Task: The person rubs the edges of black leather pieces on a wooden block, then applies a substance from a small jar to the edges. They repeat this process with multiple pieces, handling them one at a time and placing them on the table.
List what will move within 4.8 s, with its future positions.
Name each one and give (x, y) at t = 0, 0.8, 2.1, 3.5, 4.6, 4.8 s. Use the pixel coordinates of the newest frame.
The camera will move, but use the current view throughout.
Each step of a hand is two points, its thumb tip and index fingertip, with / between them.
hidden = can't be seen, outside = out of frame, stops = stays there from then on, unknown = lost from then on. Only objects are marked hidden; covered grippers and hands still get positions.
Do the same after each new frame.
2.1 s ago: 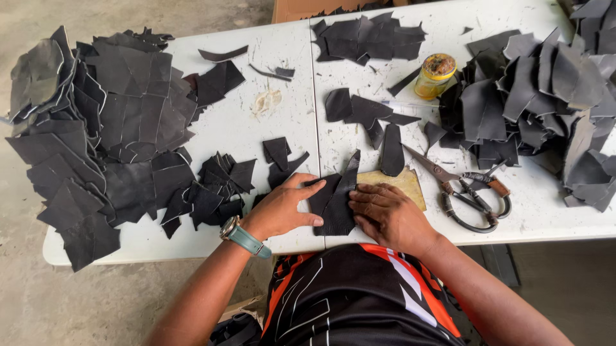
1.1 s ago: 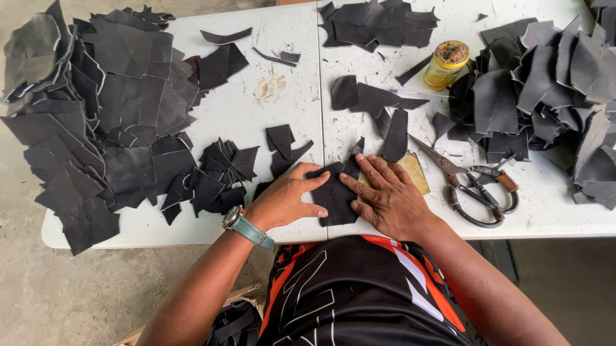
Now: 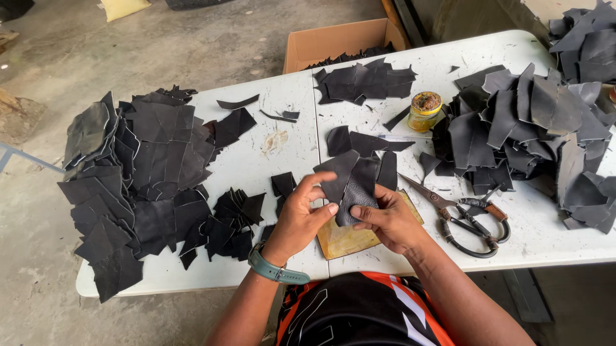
triangular black leather piece: (336, 173) (331, 223) (328, 218) (330, 217) (334, 220) (334, 221)
long pointed black leather piece: (361, 189) (408, 197) (364, 211) hidden (354, 219) (354, 220)
paddle-shaped black leather scrap: (388, 170) (388, 170) (388, 170) (364, 163) stops
left hand: (336, 206)/(336, 175) (323, 243)/(321, 216) (328, 240)/(327, 209) (325, 239)/(333, 214) (327, 239)/(342, 218) (326, 241)/(342, 219)
right hand: (354, 212)/(349, 192) (400, 201)/(397, 202) (379, 222)/(362, 205) (362, 174)/(359, 149) (347, 263)/(339, 250) (346, 266)/(336, 250)

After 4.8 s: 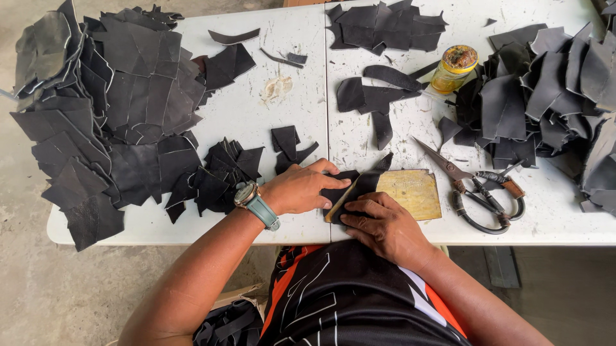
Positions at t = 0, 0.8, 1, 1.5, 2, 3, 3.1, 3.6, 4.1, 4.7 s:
triangular black leather piece: (339, 186) (336, 188) (336, 189) (335, 188) (332, 175) (351, 151) (349, 152) (352, 157) (364, 149) (360, 152)
long pointed black leather piece: (364, 187) (356, 190) (355, 190) (356, 189) (362, 191) (387, 177) (385, 179) (386, 175) (392, 174) (399, 169)
left hand: (329, 207)/(348, 185) (329, 207)/(346, 184) (329, 207)/(346, 184) (328, 208)/(346, 174) (328, 178)/(326, 167) (360, 179)/(359, 148) (359, 180)/(355, 149) (365, 180)/(358, 167) (372, 178)/(377, 154) (370, 166)/(374, 148)
right hand: (351, 235)/(342, 218) (348, 237)/(332, 219) (346, 236)/(331, 219) (339, 231)/(331, 217) (367, 205)/(383, 175) (374, 187)/(371, 164) (374, 190)/(372, 164) (373, 183)/(373, 157) (396, 153)/(384, 154) (394, 174)/(392, 146)

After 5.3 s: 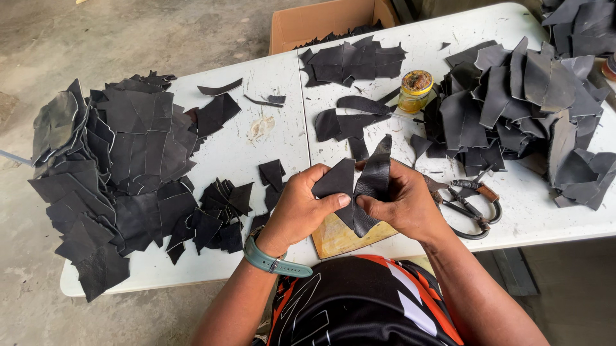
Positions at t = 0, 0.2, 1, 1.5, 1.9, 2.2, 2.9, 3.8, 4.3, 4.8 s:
triangular black leather piece: (336, 182) (335, 182) (338, 186) (334, 187) (338, 187) (333, 173) (350, 184) (348, 182) (343, 176) (345, 186)
long pointed black leather piece: (371, 189) (370, 188) (374, 201) (365, 204) (363, 202) (360, 201) (371, 207) (372, 205) (361, 200) (370, 211)
left hand: (347, 198)/(345, 183) (349, 198)/(345, 181) (350, 202)/(346, 187) (344, 204)/(343, 185) (348, 195)/(346, 190) (340, 183)/(342, 169) (362, 191)/(361, 180) (359, 187)/(358, 178) (350, 180)/(347, 171) (355, 192)/(355, 180)
right hand: (360, 203)/(356, 171) (359, 203)/(358, 171) (361, 205)/(360, 173) (375, 174)/(360, 185) (371, 192)/(375, 146) (396, 177)/(365, 177) (398, 150)/(371, 166) (388, 162)/(374, 178) (376, 206)/(382, 195) (378, 182)/(384, 190)

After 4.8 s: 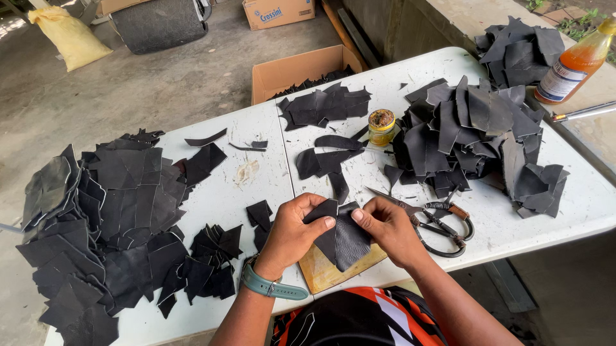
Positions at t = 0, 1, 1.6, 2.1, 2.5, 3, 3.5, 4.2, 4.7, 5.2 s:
triangular black leather piece: (323, 216) (323, 228) (324, 229) (330, 232) (327, 239) (327, 242) (326, 240) (330, 242) (328, 232) (328, 239)
left hand: (333, 221)/(332, 209) (332, 227)/(330, 215) (334, 231)/(333, 214) (340, 235)/(343, 221) (333, 217)/(336, 214) (332, 219)/(334, 215) (331, 217)/(333, 213) (333, 218)/(336, 217) (334, 220)/(335, 216) (334, 230)/(334, 215)
right hand: (354, 210)/(361, 216) (356, 227)/(350, 216) (347, 235)/(353, 225) (353, 225)/(350, 214) (349, 225)/(355, 219) (346, 223)/(359, 219) (346, 223)/(357, 220) (349, 217)/(351, 215) (345, 220)/(352, 220) (349, 230)/(348, 218)

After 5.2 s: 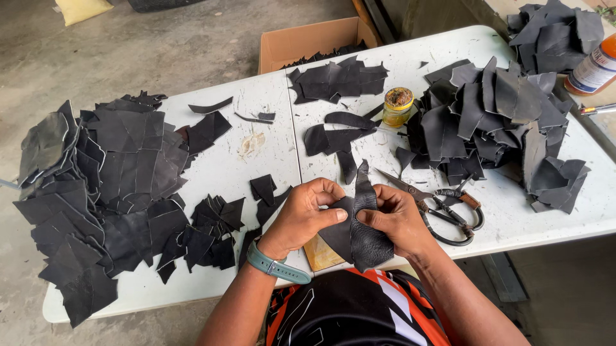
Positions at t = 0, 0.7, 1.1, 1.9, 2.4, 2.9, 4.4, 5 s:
triangular black leather piece: (338, 221) (340, 198) (342, 200) (347, 188) (354, 186) (324, 208) (316, 151) (322, 152)
long pointed black leather piece: (368, 225) (372, 212) (375, 219) (375, 203) (379, 201) (344, 223) (347, 168) (351, 171)
large metal scissors: (432, 206) (432, 206) (432, 206) (432, 206) (432, 206) (432, 206) (394, 231) (378, 232)
left hand: (345, 213)/(346, 198) (352, 208)/(349, 187) (351, 212)/(345, 189) (348, 210)/(341, 181) (351, 202)/(336, 183) (327, 224)/(327, 215) (341, 174)/(338, 153) (347, 171)/(345, 144)
right hand: (359, 214)/(359, 201) (369, 209)/(368, 190) (367, 214)/(362, 197) (370, 200)/(369, 183) (359, 200)/(360, 190) (452, 267)/(460, 247) (379, 247)/(386, 245) (356, 239)/(363, 235)

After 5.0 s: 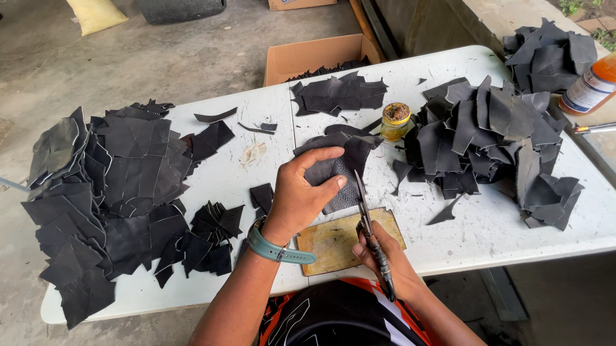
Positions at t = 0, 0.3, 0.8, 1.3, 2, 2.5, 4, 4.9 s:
triangular black leather piece: (320, 160) (317, 159) (333, 177) (331, 188) (358, 214) hidden hidden hidden
long pointed black leather piece: (346, 178) (344, 176) (358, 199) (351, 209) (376, 225) (518, 104) hidden hidden
large metal scissors: (372, 238) (370, 238) (382, 236) (375, 230) (402, 207) stops
small squarish black leather scrap: (261, 196) (261, 196) (261, 196) (261, 196) (261, 196) (261, 196) (251, 193) (250, 181)
left hand: (343, 179)/(342, 153) (340, 177)/(339, 153) (354, 199)/(358, 175) (348, 212)/(352, 191) (365, 225)/(375, 196) (324, 210)/(332, 184) (262, 196)/(277, 191) (269, 188)/(252, 165)
right hand: (352, 246)/(359, 242) (354, 249)/(363, 248) (365, 241)/(372, 248) (359, 239)/(363, 246) (389, 224)/(401, 194) (524, 111)/(560, 80) (319, 210)/(318, 195) (286, 193)/(294, 206)

